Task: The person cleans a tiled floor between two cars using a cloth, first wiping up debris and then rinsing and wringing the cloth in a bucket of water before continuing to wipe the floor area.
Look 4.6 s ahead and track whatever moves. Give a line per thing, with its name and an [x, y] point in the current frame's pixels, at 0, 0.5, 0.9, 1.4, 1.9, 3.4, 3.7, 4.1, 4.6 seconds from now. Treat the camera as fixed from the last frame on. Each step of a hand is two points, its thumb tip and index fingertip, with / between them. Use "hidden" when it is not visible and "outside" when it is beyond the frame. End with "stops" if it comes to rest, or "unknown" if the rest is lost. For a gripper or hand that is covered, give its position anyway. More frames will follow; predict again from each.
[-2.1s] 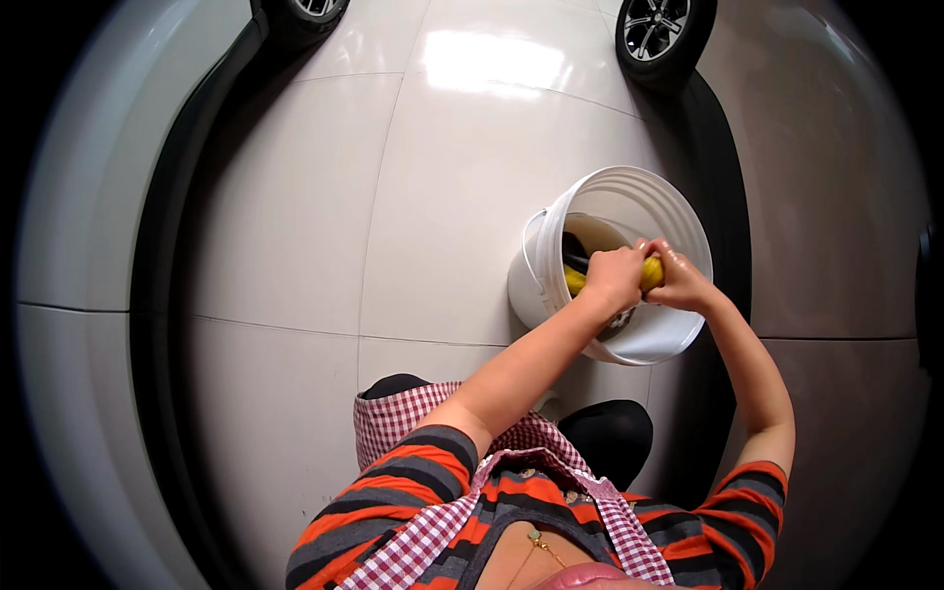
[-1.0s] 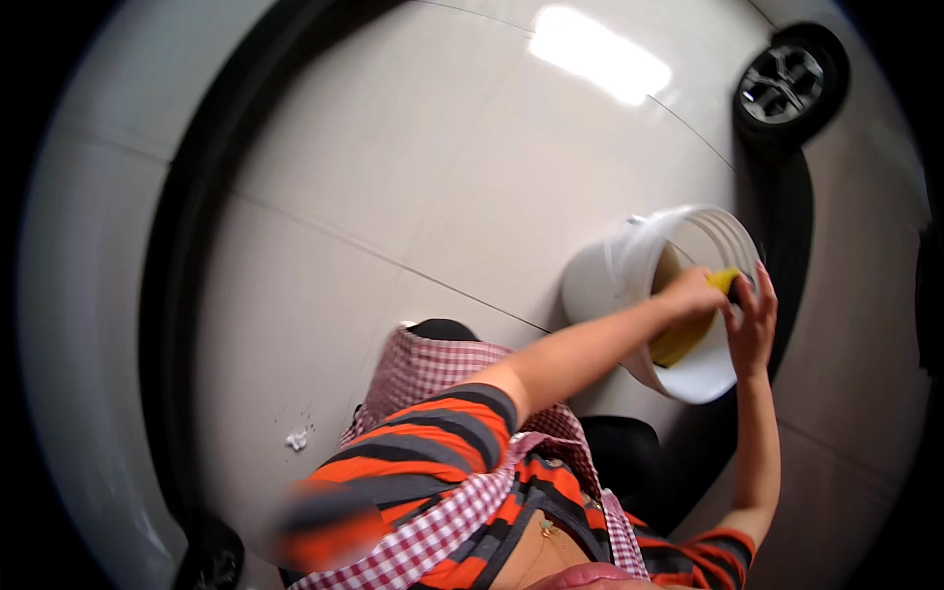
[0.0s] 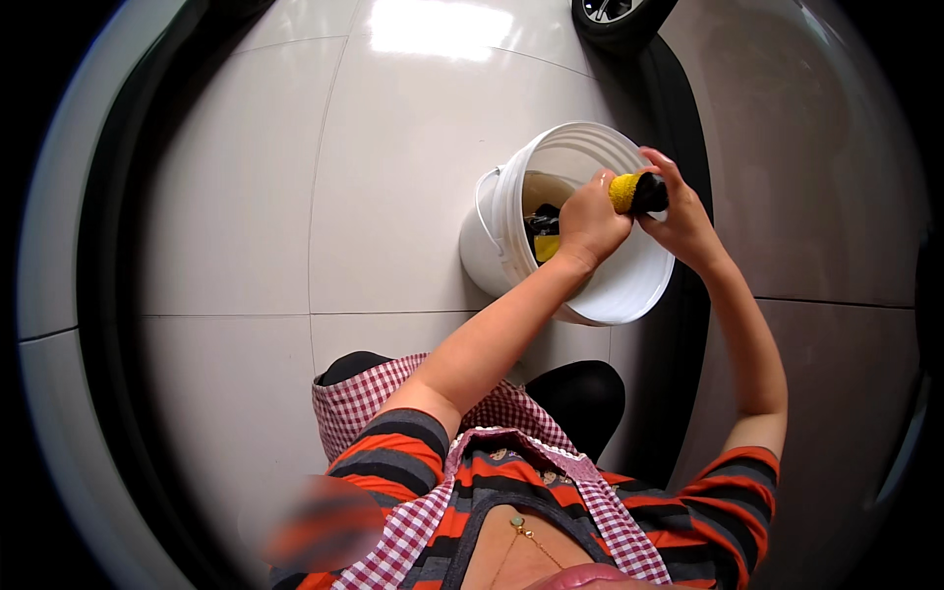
yellow cloth with black trim: [612, 204] [639, 199] [640, 202] [670, 201] [658, 211] [654, 160] [668, 167] [638, 160] [621, 146]
left hand: [626, 211]/[614, 189] [659, 212]/[654, 181] [633, 209]/[634, 190] [593, 154]/[578, 174] [590, 187]/[603, 198] [646, 229]/[637, 216] [662, 212]/[658, 231] [634, 241]/[620, 223] [628, 220]/[610, 184]
right hand: [638, 213]/[642, 155] [576, 218]/[588, 187] [575, 206]/[586, 188] [632, 188]/[644, 185] [630, 196]/[639, 194] [654, 164]/[635, 150] [706, 164]/[652, 130] [615, 160]/[617, 159] [604, 154]/[617, 147]

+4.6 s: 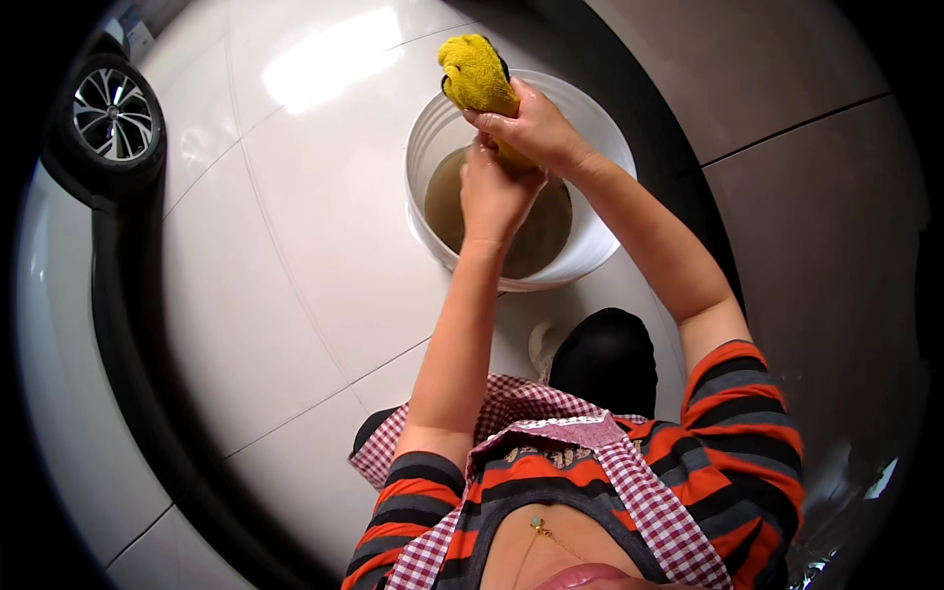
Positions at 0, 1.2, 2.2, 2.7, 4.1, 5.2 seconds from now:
yellow cloth with black trim: [490, 96] [579, 142] [499, 205] [500, 315] outside outside
white plastic bucket: [518, 184] [518, 184] [518, 184] [518, 184] [543, 160] [622, 255]
left hand: [543, 161]/[507, 137] [569, 110]/[601, 124] [440, 161]/[491, 150] [458, 346]/[513, 314] outside [240, 563]/[278, 586]
right hand: [474, 116]/[489, 98] [585, 115]/[579, 123] [630, 176]/[599, 198] [692, 158]/[677, 134] [655, 183]/[651, 179] [700, 311]/[690, 300]

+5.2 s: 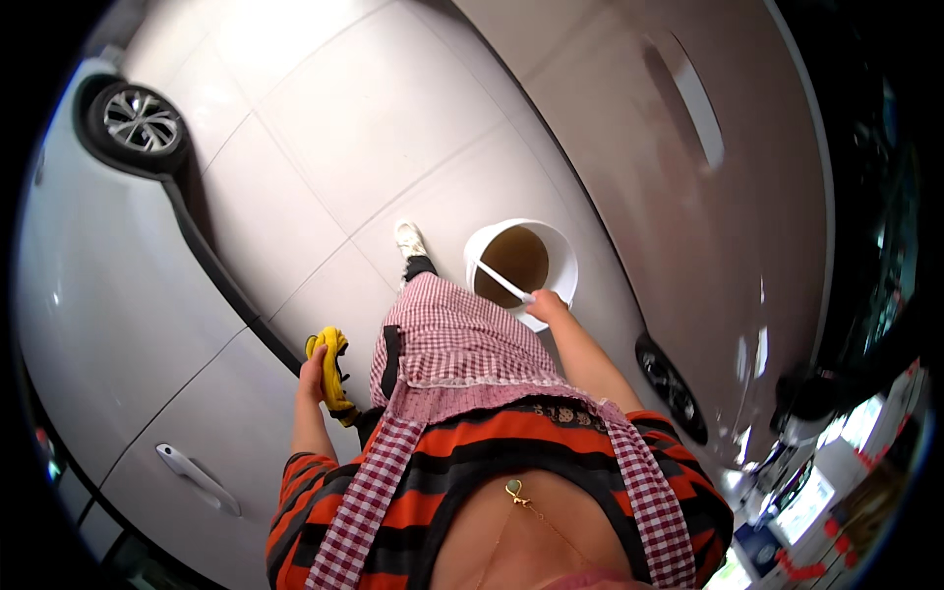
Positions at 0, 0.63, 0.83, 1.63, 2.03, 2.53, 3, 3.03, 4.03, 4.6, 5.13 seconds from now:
yellow cloth with black trim: [333, 375] [299, 325] [292, 274] [460, 296] [588, 291] [629, 315] [652, 343] [654, 345] [552, 481] [585, 442] [628, 448]
white plastic bucket: [521, 268] [538, 302] [531, 292] [551, 342] [555, 397] [560, 402] [591, 404] [595, 406] [632, 384] hidden hidden
left hand: [326, 346]/[336, 358] [308, 306]/[306, 310] [312, 251]/[303, 260] [467, 309]/[442, 299] [591, 298]/[577, 284] [630, 328]/[627, 301] [653, 354]/[650, 333] [655, 355]/[653, 336] [557, 482]/[546, 482] [587, 451]/[580, 440] [630, 448]/[614, 441]
right hand: [529, 310]/[531, 303] [528, 338]/[534, 335] [516, 339]/[523, 334] [530, 362]/[538, 354] [545, 406]/[543, 407] [554, 409]/[549, 410] [584, 420]/[580, 418] [589, 423]/[585, 420] [632, 398]/[632, 394] [633, 389]/[629, 379] [635, 459]/[632, 446]

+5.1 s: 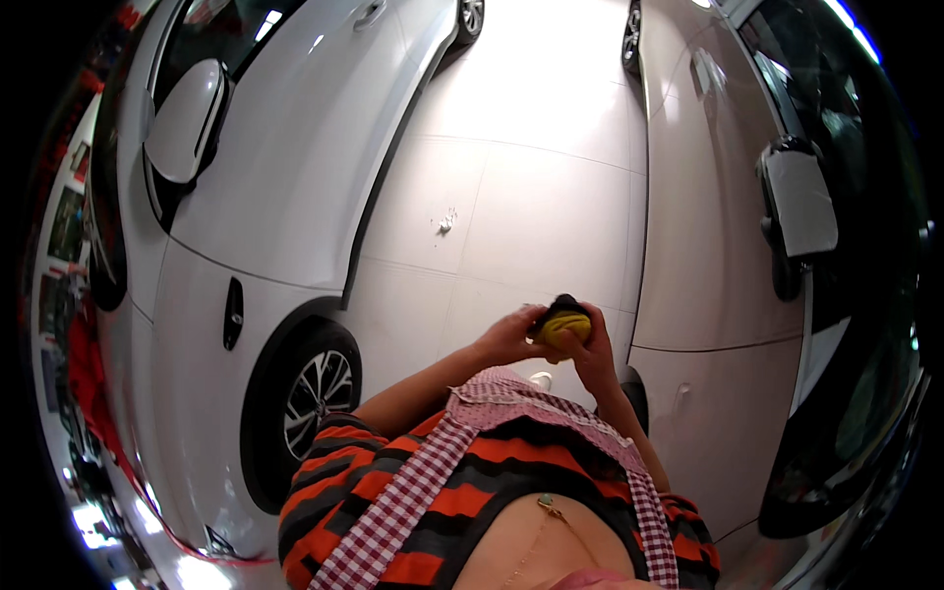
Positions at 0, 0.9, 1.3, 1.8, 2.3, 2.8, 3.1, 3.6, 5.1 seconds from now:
yellow cloth with black trim: [562, 327] [543, 217] [527, 194] [522, 170] [533, 167] [549, 139] [510, 247] [516, 238] [628, 207]
left hand: [555, 352]/[551, 319] [510, 181]/[530, 219] [483, 160]/[496, 168] [441, 134]/[444, 134] [448, 135]/[452, 130] [459, 98]/[497, 116] [462, 211]/[464, 214] [462, 237]/[459, 210] [450, 283]/[442, 282]
right hand: [564, 334]/[577, 306] [524, 203]/[515, 209] [561, 169]/[552, 177] [612, 172]/[609, 168] [617, 160]/[617, 164] [642, 124]/[599, 123] [562, 231]/[560, 235] [564, 248]/[568, 220] [622, 210]/[639, 211]

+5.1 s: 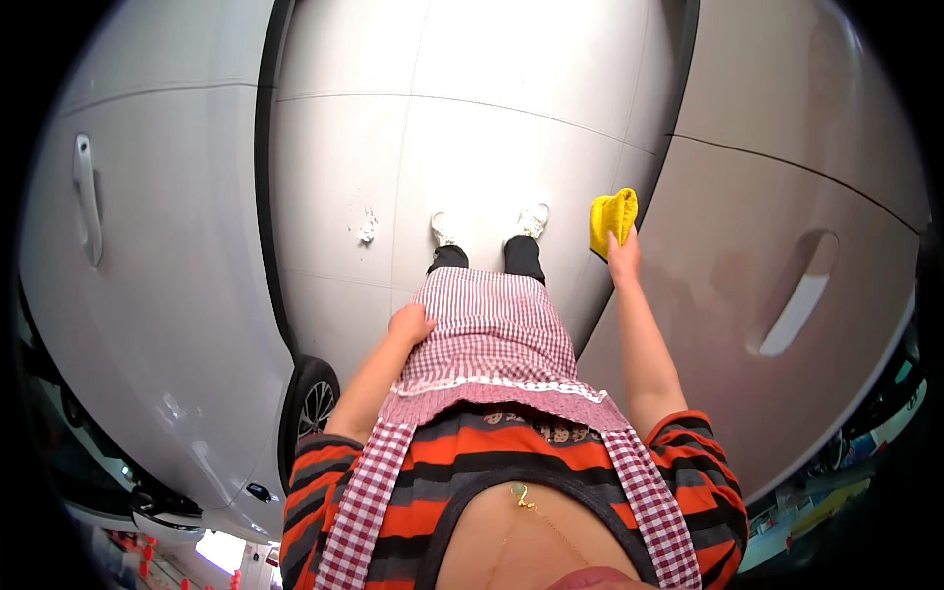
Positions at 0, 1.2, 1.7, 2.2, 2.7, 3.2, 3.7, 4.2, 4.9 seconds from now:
yellow cloth with black trim: [612, 221] [588, 161] [663, 182] [640, 264] [644, 156] [656, 297] [548, 116] [618, 214] [627, 75]
left hand: [432, 325]/[421, 318] [441, 374]/[437, 370] [551, 274]/[555, 253] [536, 247]/[551, 219] [516, 273]/[526, 239] [515, 245]/[522, 210] [525, 292]/[524, 255] [516, 282]/[516, 244] [507, 303]/[500, 265]
right hand: [607, 231]/[622, 224] [562, 350]/[573, 353] [647, 191]/[678, 172] [634, 271]/[661, 262] [628, 155]/[651, 148] [655, 272]/[669, 271] [546, 137]/[552, 113] [614, 229]/[634, 211] [619, 87]/[634, 74]

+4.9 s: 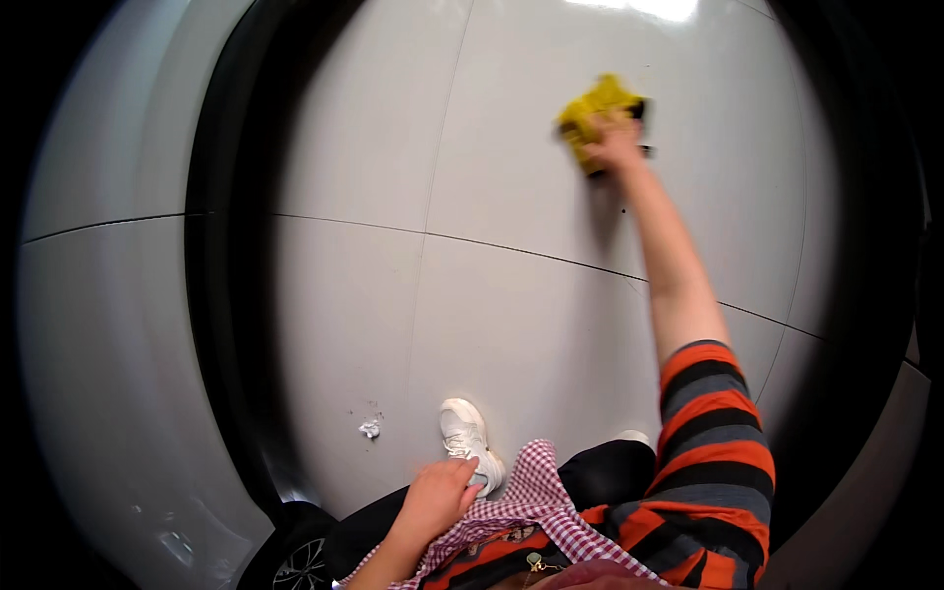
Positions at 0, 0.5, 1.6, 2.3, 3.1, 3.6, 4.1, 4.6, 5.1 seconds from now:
yellow cloth with black trim: [602, 121] [626, 198] [594, 89] [601, 260] [582, 221] [510, 330] [843, 267] [473, 251] [536, 273]
left hand: [478, 489]/[474, 463] [480, 489]/[480, 463] [476, 489]/[470, 467] [487, 478]/[485, 450] [347, 499]/[342, 482] [442, 449]/[446, 434] [478, 462]/[481, 453] [437, 468]/[441, 460] [441, 456]/[436, 441]
right hand: [591, 157]/[597, 125] [684, 251]/[679, 220] [600, 131]/[594, 115] [662, 266]/[668, 239] [582, 252]/[576, 212] [519, 337]/[517, 312] [850, 242]/[852, 242] [479, 288]/[462, 258] [540, 307]/[526, 281]

